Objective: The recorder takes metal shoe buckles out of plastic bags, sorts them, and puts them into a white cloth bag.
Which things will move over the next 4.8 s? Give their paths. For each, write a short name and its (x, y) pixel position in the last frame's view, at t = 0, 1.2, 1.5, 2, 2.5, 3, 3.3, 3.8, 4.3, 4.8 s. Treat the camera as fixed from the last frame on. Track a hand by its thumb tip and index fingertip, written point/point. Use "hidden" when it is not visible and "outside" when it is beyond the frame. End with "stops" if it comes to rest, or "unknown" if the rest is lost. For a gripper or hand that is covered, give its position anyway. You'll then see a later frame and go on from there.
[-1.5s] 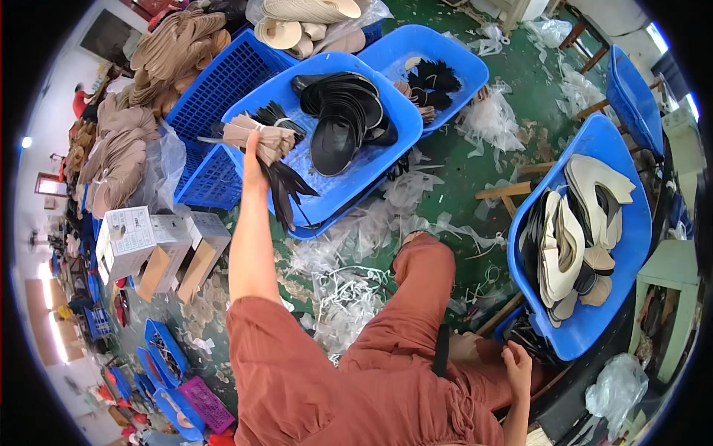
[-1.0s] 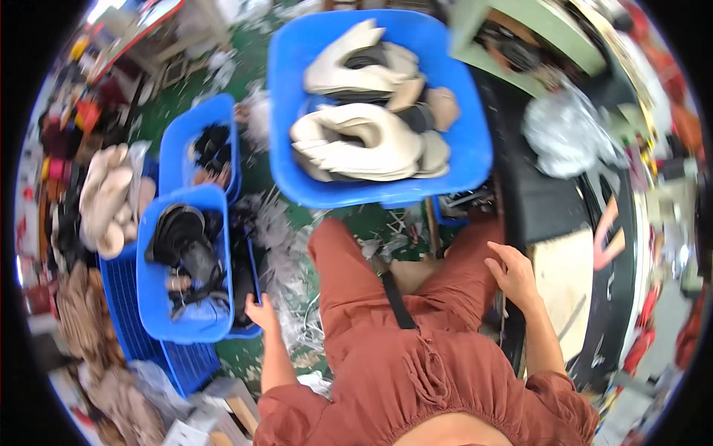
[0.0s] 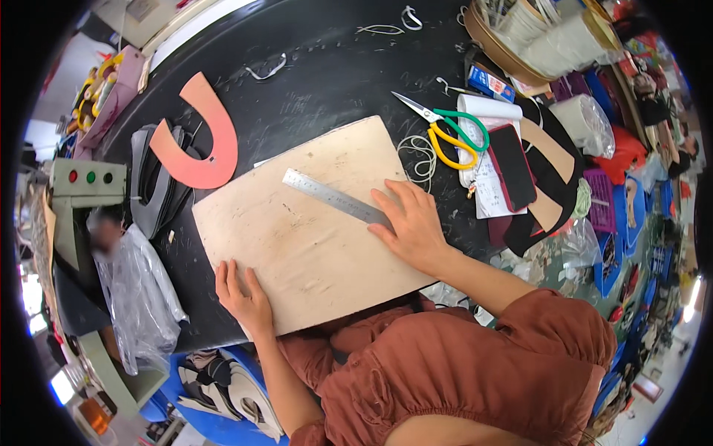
steel ruler: (340, 201) (417, 109) stops
beige work board: (312, 229) (262, 269) stops
orange thread snips: hidden (446, 270) (452, 248) (449, 185) stops
phone in red case: (511, 167) (511, 167) (511, 167) (502, 147) (532, 155) (527, 160) (525, 165) (522, 173) stops
clear plastic bag with large blue writing: (136, 295) (136, 295) (136, 295) (136, 295) (136, 295) (136, 295) (136, 295) (141, 280) (204, 239) (235, 238)
left hand: (247, 273)/(232, 261) (251, 277)/(237, 264) (244, 272)/(231, 260) (244, 266)/(233, 256) (244, 268)/(232, 258) (256, 265)/(248, 258) (243, 280)/(224, 274) (162, 321)/(144, 314) (210, 335)/(195, 335) (209, 271)/(191, 259)
right hand: (375, 229)/(376, 194) (451, 258)/(468, 264) (452, 269)/(454, 263) (489, 171)/(515, 145) (516, 173)/(542, 148) (520, 170)/(534, 145) (506, 137)/(514, 120) (226, 238)/(215, 206) (220, 207)/(224, 167) (357, 72)/(332, 64)

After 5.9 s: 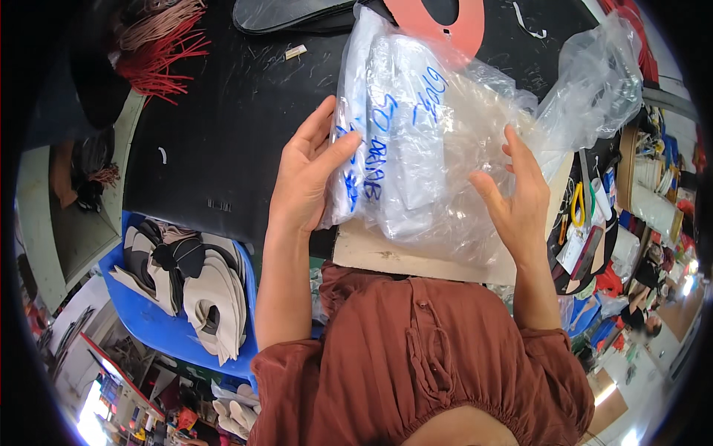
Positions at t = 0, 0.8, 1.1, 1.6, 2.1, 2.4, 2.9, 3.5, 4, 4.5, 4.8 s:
clear plastic bag with large blue writing: (418, 145) (394, 176) (361, 165) (342, 172) (352, 166) (352, 170) (352, 171) (356, 175) (378, 159) (364, 144) (364, 144)
clear plastic bag with small blue writing: (585, 89) (585, 89) (585, 89) (585, 89) (585, 89) (585, 89) (585, 89) (585, 89) (585, 89) (552, 76) (603, 99)
single dark metal buckle: hidden hidden hidden hidden hidden hidden (349, 139) (358, 116) (355, 107) (361, 107) (361, 107)
left hand: (356, 132)/(339, 104) (337, 183)/(332, 161) (305, 198)/(313, 167) (272, 198)/(221, 176) (359, 200)/(351, 181) (344, 205)/(332, 161) (349, 176)/(339, 127) (355, 144)/(344, 106) (349, 136)/(348, 95) (388, 133)/(409, 112) (444, 161)/(462, 139)
right hand: (474, 175)/(511, 130) (504, 137)/(507, 111) (494, 45)/(471, 29) (419, 191)/(400, 150) (443, 153)/(432, 130) (444, 129)/(439, 136) (449, 119)/(449, 134) (450, 125)/(450, 98) (428, 205)/(431, 179) (472, 114)/(488, 86) (610, 155)/(607, 144)

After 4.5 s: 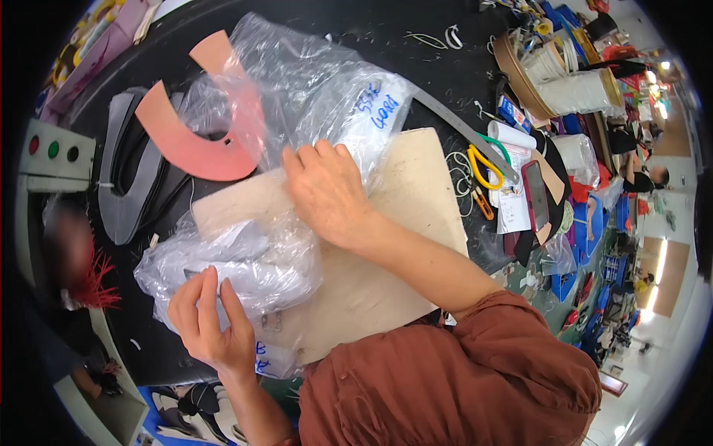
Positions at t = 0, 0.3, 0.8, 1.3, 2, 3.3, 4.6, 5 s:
clear plastic bag with large blue writing: (234, 279) (234, 279) (234, 279) (234, 279) (234, 279) (234, 279) (228, 310) (262, 273)
clear plastic bag with small blue writing: (323, 100) (365, 78) (410, 117) (422, 123) (427, 148) (405, 74) (328, 152) (328, 152)
left hand: (218, 285)/(210, 269) (258, 283)/(250, 264) (309, 217)/(293, 165) (311, 229)/(303, 173) (326, 217)/(326, 166) (191, 322)/(176, 311) (237, 310)/(183, 274) (342, 273)/(321, 226)
right hand: (294, 194)/(291, 156) (434, 122)/(420, 115) (539, 124)/(513, 110) (524, 165)/(498, 142) (466, 189)/(458, 142) (409, 127)/(445, 76) (277, 288)/(246, 264) (315, 277)/(293, 230)

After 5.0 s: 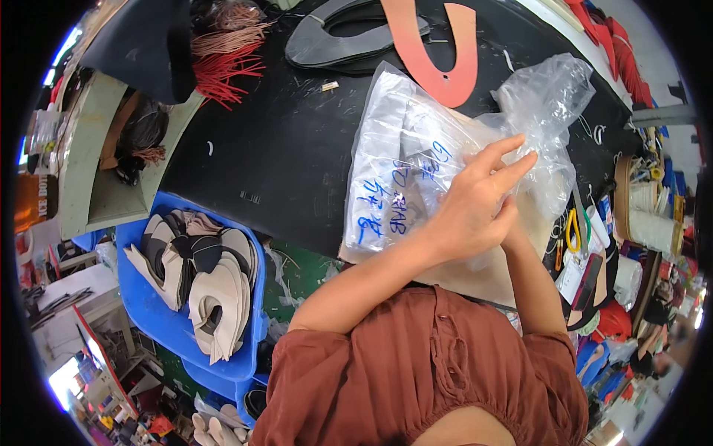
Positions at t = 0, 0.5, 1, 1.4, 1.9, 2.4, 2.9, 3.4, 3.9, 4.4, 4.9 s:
clear plastic bag with large blue writing: (412, 173) (421, 172) (412, 163) (414, 163) (412, 166) (408, 168) (404, 169) (406, 177) (408, 170) (314, 91) (328, 81)
white buckle wrapper: hidden (375, 167) (385, 158) (387, 164) (386, 172) (396, 167) (414, 166) (458, 187) (414, 182) (341, 106) (448, 156)
left hand: (506, 198)/(527, 157) (370, 140)/(359, 133) (343, 127)/(357, 124) (346, 127)/(358, 127) (331, 134)/(342, 135) (338, 137)/(347, 137) (328, 140)/(328, 139) (313, 134)/(318, 138) (355, 99)/(344, 85) (241, 42)/(210, 32) (369, 81)/(366, 52)
right hand: (450, 204)/(453, 164) (452, 172)/(474, 132) (413, 162)/(400, 156) (396, 163)/(396, 157) (398, 173)/(387, 164) (412, 156)/(393, 152) (436, 149)/(422, 142) (469, 216)/(475, 168) (452, 225)/(447, 178) (409, 111)/(376, 85) (493, 195)/(490, 161)

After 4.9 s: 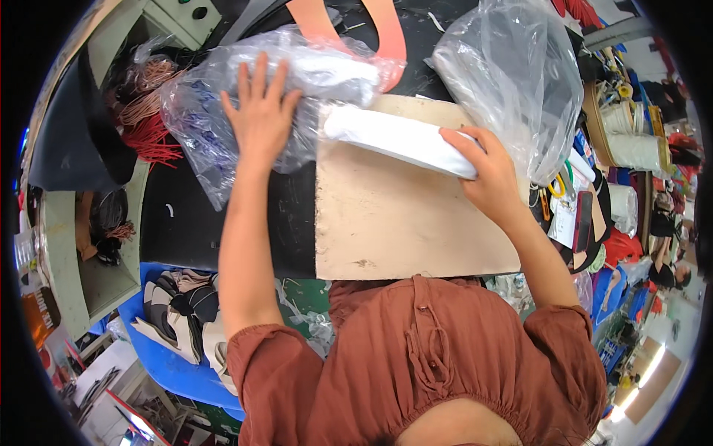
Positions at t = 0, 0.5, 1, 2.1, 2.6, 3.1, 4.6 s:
clear plastic bag with large blue writing: (256, 106) (251, 81) stops
white buckle wrapper: (401, 139) (417, 172) (428, 197) (482, 100) (391, 259) (368, 232) (334, 236)
left hand: (296, 91)/(284, 63) (375, 135)/(380, 104) (388, 201)/(424, 188) outside (271, 358)/(260, 337) (280, 269)/(281, 251) (270, 133)/(269, 111)
right hand: (457, 168)/(442, 135) (465, 224)/(457, 211) (520, 253)/(524, 250) (614, 224)/(607, 185) (436, 292)/(415, 253) (454, 173)/(458, 142) (434, 230)/(427, 199)

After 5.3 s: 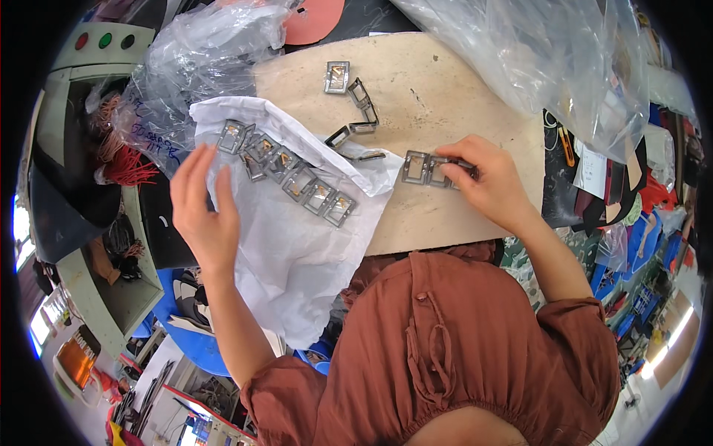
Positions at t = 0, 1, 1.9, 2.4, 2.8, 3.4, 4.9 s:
white buckle wrapper: (295, 217) (275, 204) (278, 185) stops
short row of metal buckles: (435, 169) (471, 128) (465, 131) (471, 143) (470, 144) (476, 144) (467, 132)
loose row of metal buckles: (359, 103) (353, 89) (409, 104) (407, 102) (403, 118) (406, 120) (407, 145)
left hand: (219, 169)/(211, 145) (387, 205)/(396, 172) (405, 176)/(407, 154) (409, 148)/(404, 127) (394, 179)/(397, 163) (392, 181)/(394, 142) (400, 181)/(382, 110)
right hand: (448, 170)/(443, 152) (348, 90)/(349, 69) (468, 159)/(468, 108) (470, 139)/(468, 104) (457, 91)/(436, 71) (483, 165)/(493, 123) (472, 155)/(463, 109)

